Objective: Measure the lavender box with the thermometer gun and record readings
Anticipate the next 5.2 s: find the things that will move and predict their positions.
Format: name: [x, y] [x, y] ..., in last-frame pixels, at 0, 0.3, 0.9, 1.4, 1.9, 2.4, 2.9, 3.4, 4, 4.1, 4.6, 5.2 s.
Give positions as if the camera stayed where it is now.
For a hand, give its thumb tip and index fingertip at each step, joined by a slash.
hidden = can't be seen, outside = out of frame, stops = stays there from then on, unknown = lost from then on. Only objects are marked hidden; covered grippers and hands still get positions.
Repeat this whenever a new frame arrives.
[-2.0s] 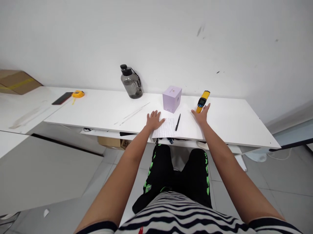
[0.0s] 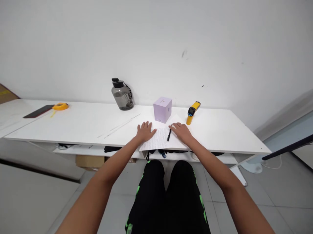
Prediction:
black pen: [170, 133] [162, 137] [183, 135] [178, 132] stops
right hand: [176, 130]/[169, 127] [168, 132]/[165, 133] [171, 132]/[170, 133] [166, 130]/[169, 137] stops

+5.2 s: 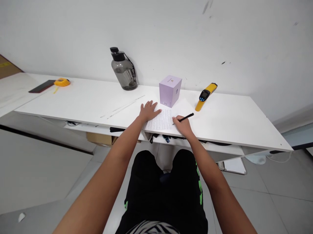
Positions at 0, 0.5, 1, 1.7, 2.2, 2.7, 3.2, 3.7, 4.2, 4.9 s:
yellow thermometer gun: [205, 96] [205, 96] [205, 96] [205, 96] [205, 96] [205, 96] [205, 96] [205, 96] [206, 94] [188, 101]
black pen: [183, 118] [184, 119] [184, 119] [185, 119] [185, 121] [171, 111] [174, 107] stops
right hand: [173, 118]/[176, 124] [173, 117]/[178, 124] [173, 118]/[178, 124] [175, 114]/[177, 121] [174, 114]/[173, 119] [177, 115]/[179, 108] [176, 115]/[174, 115] [185, 112]/[184, 107] [194, 98]/[203, 95] [188, 97]/[184, 99]

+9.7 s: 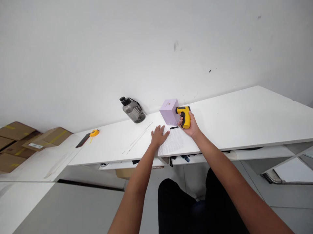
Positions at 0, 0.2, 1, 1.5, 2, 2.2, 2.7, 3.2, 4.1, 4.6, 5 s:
yellow thermometer gun: [185, 115] [185, 115] [191, 111] [188, 107] [214, 99] [214, 100] [214, 102] [214, 101] [211, 104] stops
black pen: [174, 127] [174, 127] [174, 127] [174, 127] [174, 127] [174, 127] [174, 127] [174, 127] [177, 135] [186, 147] [191, 153]
right hand: [188, 111]/[182, 113] [188, 111]/[181, 113] [189, 108]/[183, 113] [187, 116]/[189, 104] [207, 111]/[217, 100] [207, 110]/[219, 97] [207, 113]/[224, 96] [206, 114]/[227, 96] [180, 128]/[181, 125] [187, 124]/[187, 125] [195, 181]/[193, 172]

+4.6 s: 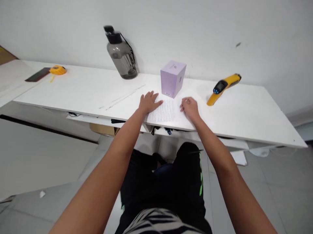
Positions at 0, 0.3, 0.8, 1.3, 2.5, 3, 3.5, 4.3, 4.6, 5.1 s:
black pen: [174, 121] [175, 128] [177, 137] hidden [181, 142] [181, 141] [173, 135] [185, 109] stops
right hand: [184, 100]/[183, 101] [171, 150]/[171, 144] [178, 141]/[179, 137] [174, 139]/[179, 135] [175, 135]/[174, 132] [175, 135]/[174, 133] [184, 135]/[178, 129] [175, 109]/[180, 117] stops

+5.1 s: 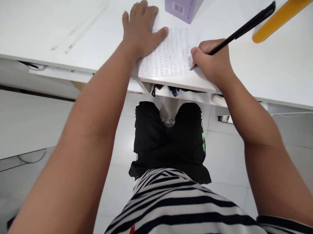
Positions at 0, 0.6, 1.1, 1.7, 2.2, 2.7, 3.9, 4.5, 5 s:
yellow thermometer gun: [279, 21] [279, 21] [279, 21] [279, 21] [279, 21] outside [214, 2] [218, 1] [220, 1]
black pen: [234, 36] [239, 34] [238, 32] [227, 44] [207, 42] [200, 27] stops
lavender box: [182, 10] [182, 10] [182, 10] [182, 10] [182, 10] outside hidden hidden hidden
left hand: [159, 38]/[156, 12] [164, 33]/[159, 12] [164, 32]/[158, 11] [166, 31]/[157, 12] [165, 32]/[155, 16] outside outside outside outside
right hand: [192, 53]/[199, 67] [190, 47]/[204, 64] [190, 47]/[204, 63] [196, 28]/[192, 38] [211, 30]/[215, 4] outside outside outside outside

